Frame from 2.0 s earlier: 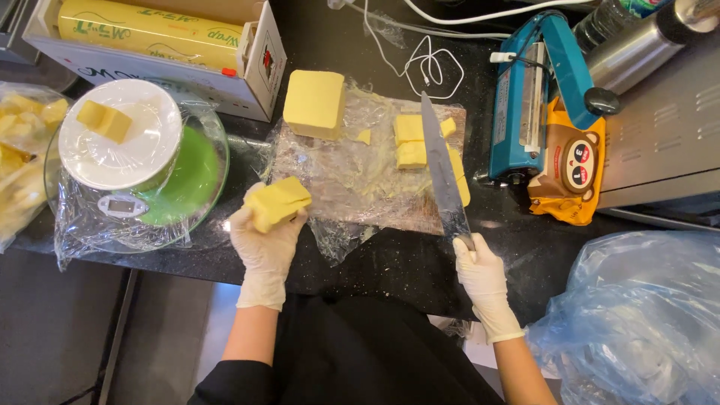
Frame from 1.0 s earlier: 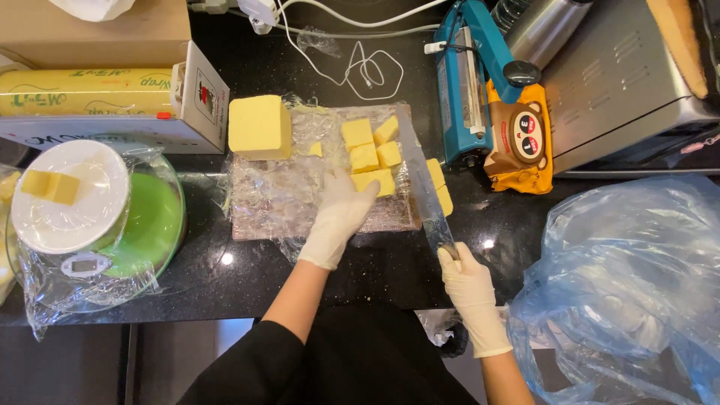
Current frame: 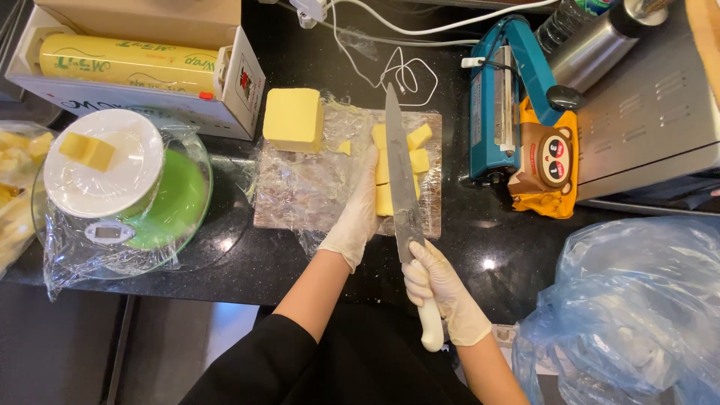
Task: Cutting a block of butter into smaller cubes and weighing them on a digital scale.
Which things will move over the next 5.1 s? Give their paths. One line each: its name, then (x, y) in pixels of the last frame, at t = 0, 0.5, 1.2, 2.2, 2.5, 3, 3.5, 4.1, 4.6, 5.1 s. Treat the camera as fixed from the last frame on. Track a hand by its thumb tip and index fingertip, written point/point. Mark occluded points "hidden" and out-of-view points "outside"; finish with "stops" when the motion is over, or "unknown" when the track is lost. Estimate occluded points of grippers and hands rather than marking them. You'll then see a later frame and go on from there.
large knife with white handle: (406, 208) (410, 211) (415, 216) (417, 214) (422, 216) (413, 222) (416, 225) (411, 227) (414, 229) (462, 226)
pair of butter cubes: (385, 186) (384, 194) (369, 204) (379, 214) (389, 213) (382, 209) (376, 214) (368, 218) (364, 224) (361, 176)
left hand: (379, 142)/(384, 150) (384, 151)/(395, 160) (382, 153)/(396, 184) (380, 168)/(406, 185) (388, 167)/(407, 181) (398, 180)/(396, 164) (394, 188)/(404, 172) (385, 195)/(397, 179) (378, 202)/(391, 188) (380, 156)/(374, 139)
right hand: (410, 244)/(411, 251) (417, 251)/(422, 259) (429, 255)/(429, 261) (430, 262)/(437, 272) (431, 261)/(433, 269) (422, 262)/(416, 265) (427, 266)/(431, 279) (424, 267)/(425, 278) (429, 262)/(425, 268) (464, 258)/(461, 264)

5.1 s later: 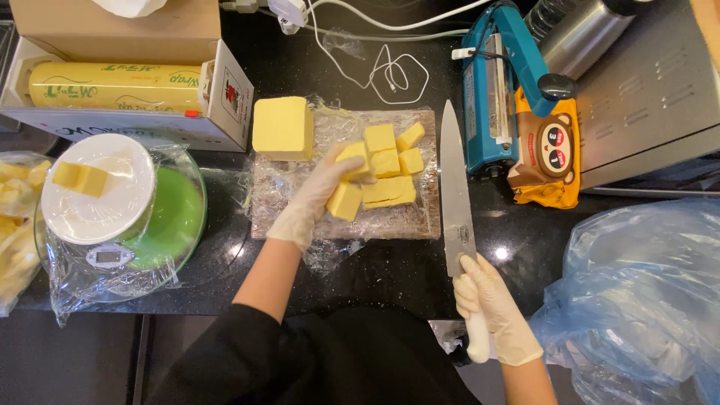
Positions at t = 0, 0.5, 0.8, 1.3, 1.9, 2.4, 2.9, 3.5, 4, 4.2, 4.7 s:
large knife with white handle: (458, 225) (454, 237) (442, 240) (449, 241) (447, 244) (446, 249) (438, 243) (339, 222) (283, 197) (254, 174) (258, 156)
large butter block: (282, 128) (282, 128) (282, 128) (282, 128) (282, 128) (282, 128) (282, 128) (280, 122) (263, 123) stops
pair of butter cubes: (350, 182) (385, 145) (389, 146) (384, 144) stops
left hand: (365, 161)/(360, 144) (408, 144)/(399, 119) (404, 150)/(403, 123) (399, 145)/(403, 113) (352, 108)/(351, 122) (367, 119)/(358, 119) (293, 147)/(289, 134) (273, 122)/(252, 83) (258, 93)/(269, 90) (241, 45)/(257, 55) (264, 60)/(266, 49)
right hand: (461, 257)/(459, 264) (458, 267)/(453, 275) (448, 270)/(442, 277) (453, 272)/(446, 278) (449, 274)/(448, 284) (448, 279)/(445, 287) (437, 277)/(433, 280) (328, 260)/(330, 252) (259, 239)/(299, 220) (239, 222)/(263, 199) (235, 202)/(270, 173)

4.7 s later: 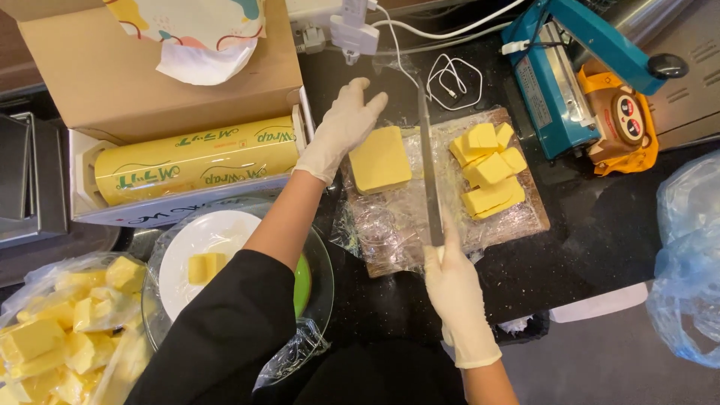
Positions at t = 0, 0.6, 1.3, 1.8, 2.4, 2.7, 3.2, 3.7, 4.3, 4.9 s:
large knife with white handle: (432, 197) (449, 218) (445, 220) (441, 222) (435, 224) (433, 224) (436, 227) (436, 228) (440, 229) (444, 227)
large butter block: (379, 160) (395, 150) (390, 184) (394, 206) (398, 201) (400, 201) (404, 202) (401, 204) (414, 203) (402, 203)
left hand: (388, 98)/(369, 85) (421, 160)/(392, 123) (422, 204)/(410, 165) (416, 246)/(407, 201) (418, 231)/(406, 184) (419, 230)/(403, 180) (407, 229)/(397, 186) (402, 232)/(394, 184) (429, 236)/(422, 163) (418, 185)/(382, 172)
right hand: (429, 249)/(443, 210) (453, 269)/(458, 231) (455, 272)/(455, 235) (450, 271)/(451, 237) (443, 274)/(446, 240) (443, 274)/(446, 241) (441, 274)/(448, 241) (440, 275)/(446, 242) (442, 275)/(447, 242) (447, 278)/(450, 245)

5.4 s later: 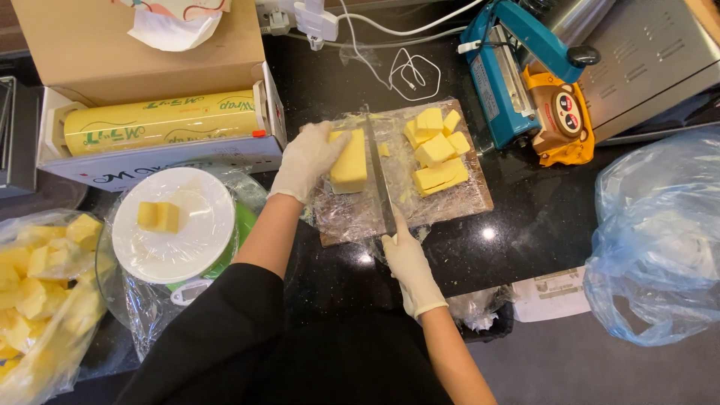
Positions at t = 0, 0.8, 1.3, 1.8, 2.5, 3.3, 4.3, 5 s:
large knife with white handle: (380, 189) (388, 190) (355, 170) (354, 177) (352, 179) (353, 175) (353, 175) (353, 184)
left hand: (351, 137)/(334, 134) (364, 181)/(344, 114) (357, 78)/(354, 62) (365, 97)/(360, 87) (358, 99)/(361, 95) (352, 98)/(362, 98) (342, 103)/(360, 98) (339, 113)/(362, 103)
right hand: (386, 237)/(392, 211) (390, 239)/(398, 209) (366, 237)/(369, 192) (360, 237)/(362, 193) (357, 237)/(360, 195) (363, 239)/(364, 201) (365, 239)/(365, 204) (364, 242)/(363, 209)

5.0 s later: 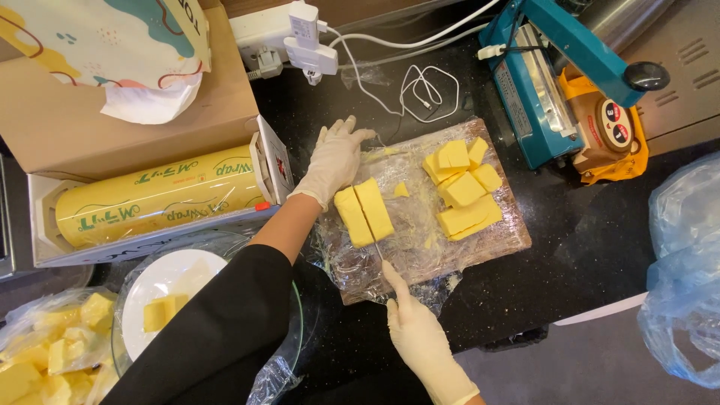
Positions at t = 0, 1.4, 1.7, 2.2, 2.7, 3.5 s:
large knife with white handle: (372, 234) (375, 235) (373, 236) (383, 288) (385, 297) hidden
left hand: (349, 151)/(374, 134) (359, 166)/(371, 131) (355, 151)/(368, 129) (427, 259)/(424, 191) (401, 226)/(405, 219) (380, 257)/(384, 256)
right hand: (392, 305)/(387, 263) (392, 300)/(386, 259) (392, 302)/(386, 260) (391, 314)/(386, 273) (392, 335)/(385, 290) (407, 323)/(396, 282)

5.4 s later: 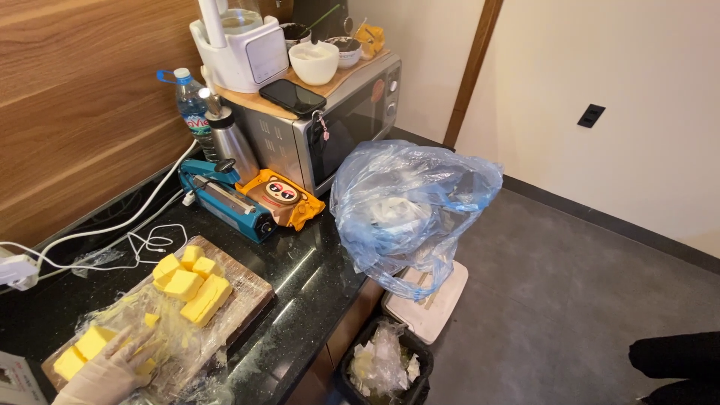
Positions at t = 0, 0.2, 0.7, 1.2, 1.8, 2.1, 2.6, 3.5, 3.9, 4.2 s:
large knife with white handle: hidden hidden hidden (307, 398) outside (34, 321) (28, 312) (94, 283) (109, 291) (101, 311)
large butter block: (84, 351) (84, 351) (84, 351) (84, 351) (96, 358) (86, 359) (96, 376) (89, 403) outside (101, 391)
square half slab of butter: hidden hidden hidden hidden hidden hidden (74, 348) (109, 332) stops
left hand: (132, 385)/(153, 382) (133, 386)/(148, 383) (133, 381)/(158, 363) (126, 371)/(105, 338) (86, 360)/(42, 350) (83, 357)/(55, 344) (81, 369)/(53, 356) outside outside (86, 398)/(45, 381)

